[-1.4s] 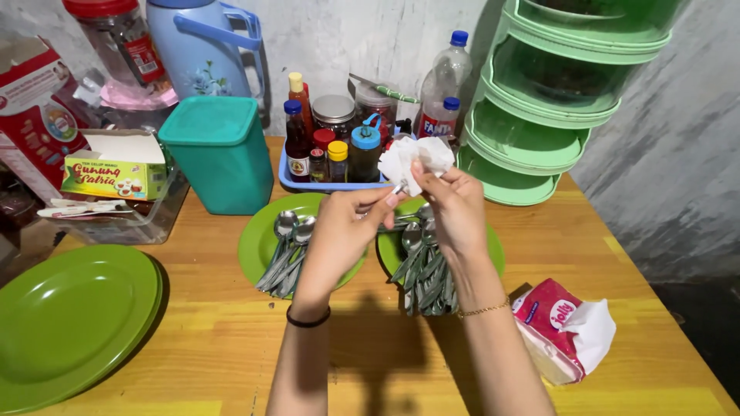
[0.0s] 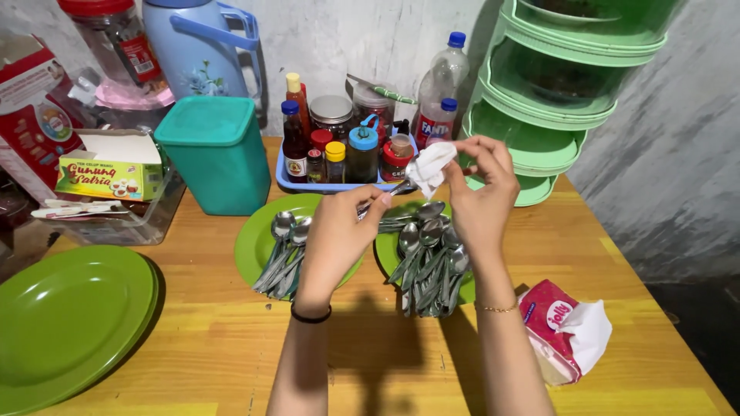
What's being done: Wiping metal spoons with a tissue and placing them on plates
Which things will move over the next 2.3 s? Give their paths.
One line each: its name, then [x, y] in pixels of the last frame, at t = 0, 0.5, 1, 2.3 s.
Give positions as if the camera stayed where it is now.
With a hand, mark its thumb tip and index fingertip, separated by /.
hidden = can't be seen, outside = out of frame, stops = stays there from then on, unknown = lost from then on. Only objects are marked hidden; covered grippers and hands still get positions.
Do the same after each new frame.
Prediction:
metal spoon: [391, 193] [378, 188] [375, 191] [363, 183]
crumpled white tissue: [431, 166] [417, 154] [407, 147] [393, 152]
left hand: [384, 196]/[393, 203] [374, 192]/[384, 198] [371, 193]/[377, 195] [358, 189]/[363, 184]
right hand: [447, 161]/[453, 145] [409, 175]/[423, 155] [429, 177]/[406, 159] [424, 182]/[398, 162]

